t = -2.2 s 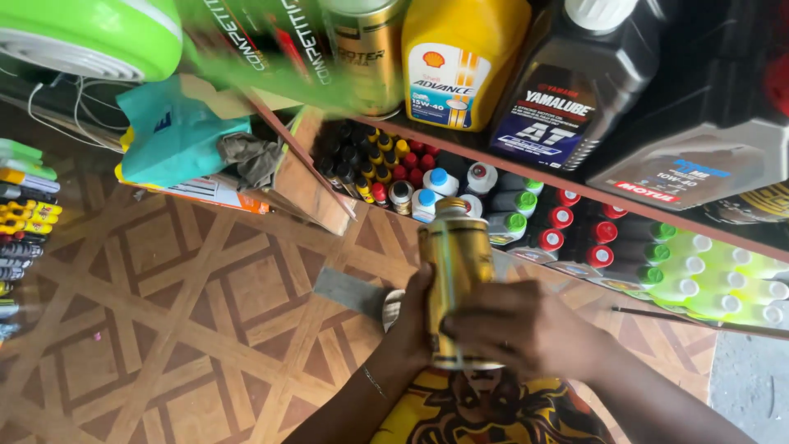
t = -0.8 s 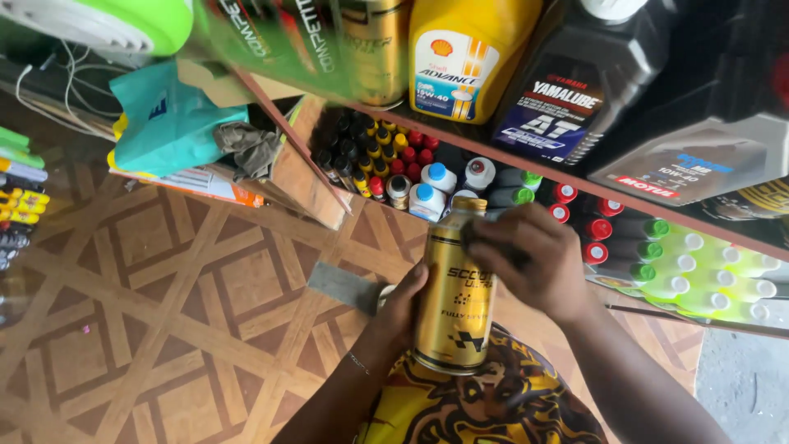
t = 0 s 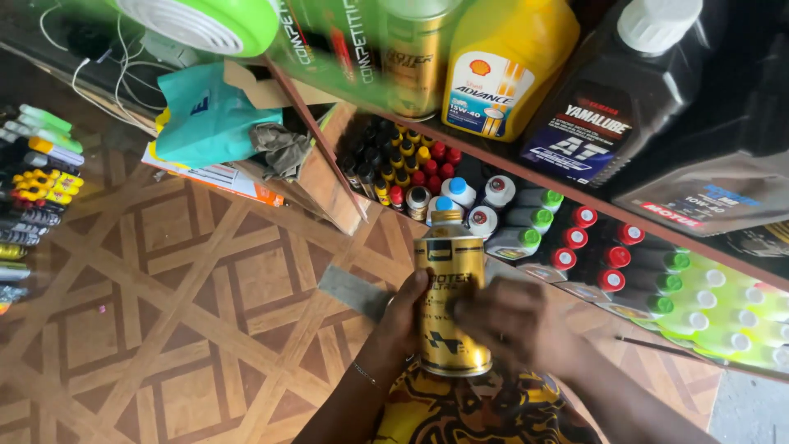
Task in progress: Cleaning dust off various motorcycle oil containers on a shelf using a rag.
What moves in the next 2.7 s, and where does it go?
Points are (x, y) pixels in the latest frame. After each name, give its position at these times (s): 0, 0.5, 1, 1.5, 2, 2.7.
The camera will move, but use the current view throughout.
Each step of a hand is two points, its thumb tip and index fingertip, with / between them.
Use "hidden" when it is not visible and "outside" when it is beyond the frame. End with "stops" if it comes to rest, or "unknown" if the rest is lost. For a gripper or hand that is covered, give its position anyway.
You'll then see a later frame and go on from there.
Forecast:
gold scooter oil can: (451, 296) (452, 299) (444, 291) (435, 290) (432, 289) (467, 293)
dark rag: (466, 308) (474, 261) (484, 230) (468, 262) (457, 339) (492, 322)
left hand: (422, 277)/(447, 266) (411, 261)/(441, 267) (408, 247)/(438, 256) (391, 247)/(436, 256) (395, 254)/(426, 254) (435, 253)/(460, 255)
right hand: (470, 328)/(461, 314) (465, 279)/(469, 261) (469, 246)/(470, 224) (456, 278)/(454, 260) (458, 351)/(455, 338) (492, 342)/(490, 326)

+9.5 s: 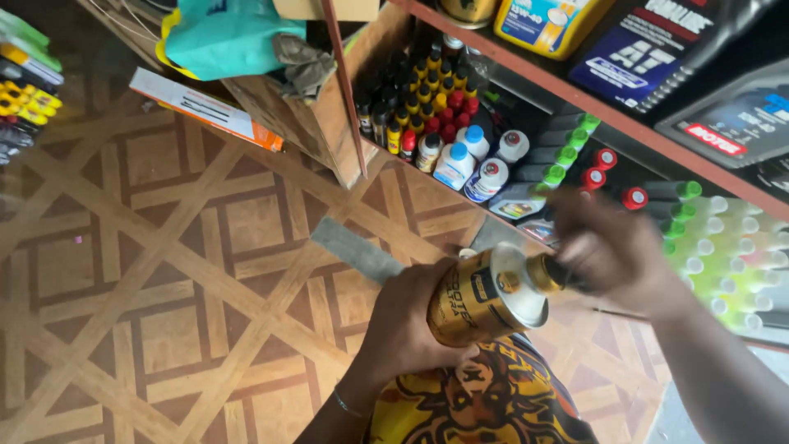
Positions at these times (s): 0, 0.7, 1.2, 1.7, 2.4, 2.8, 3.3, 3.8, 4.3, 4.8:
gold scooter oil can with sticker on top: (491, 296) (488, 302) (503, 320) (474, 288) (467, 297) (456, 247) (476, 298) (447, 267) (496, 244) (459, 308)
dark rag: (567, 271) (492, 234) (532, 282) (530, 282) (490, 272) (438, 261) (486, 203) (491, 267) (495, 318) (515, 197)
left hand: (478, 348)/(459, 262) (481, 352)/(460, 263) (477, 371)/(472, 281) (473, 349)/(446, 269) (473, 352)/(448, 271) (434, 276)/(449, 255) (439, 302)/(474, 268) (449, 336)/(435, 236) (525, 346)/(453, 214) (402, 321)/(463, 298)
right hand: (575, 236)/(548, 196) (516, 290)/(516, 273) (549, 270)/(529, 269) (538, 296)/(536, 293) (505, 283)/(494, 268) (471, 346)/(452, 314) (495, 260)/(488, 191) (482, 341)/(465, 270) (474, 322)/(515, 230) (495, 335)/(477, 246)

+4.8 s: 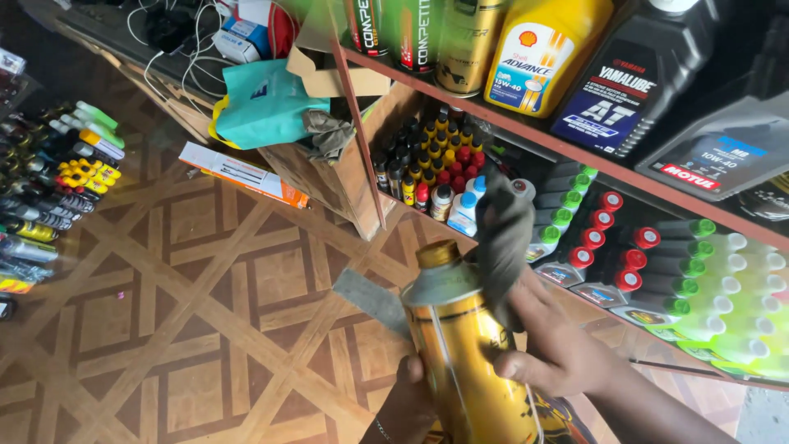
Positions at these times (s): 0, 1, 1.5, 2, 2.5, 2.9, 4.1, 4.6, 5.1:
gold scooter oil can with sticker on top: (466, 352) (436, 340) (423, 335) (467, 346) (493, 339) (524, 341) hidden outside outside
dark rag: (503, 244) (509, 308) (508, 331) (496, 256) (569, 250) (581, 332) (453, 257) (451, 274) (448, 294)
left hand: (412, 364)/(470, 343) (479, 359)/(430, 299) (456, 334)/(399, 288) (449, 388)/(455, 312) (480, 381)/(497, 296) (480, 328)/(519, 287) (444, 261)/(444, 253) unknown
right hand: (492, 370)/(473, 288) (542, 305)/(500, 304) (534, 324)/(507, 314) (502, 281)/(491, 269) (537, 266)/(515, 235) (518, 275)/(511, 256) unknown

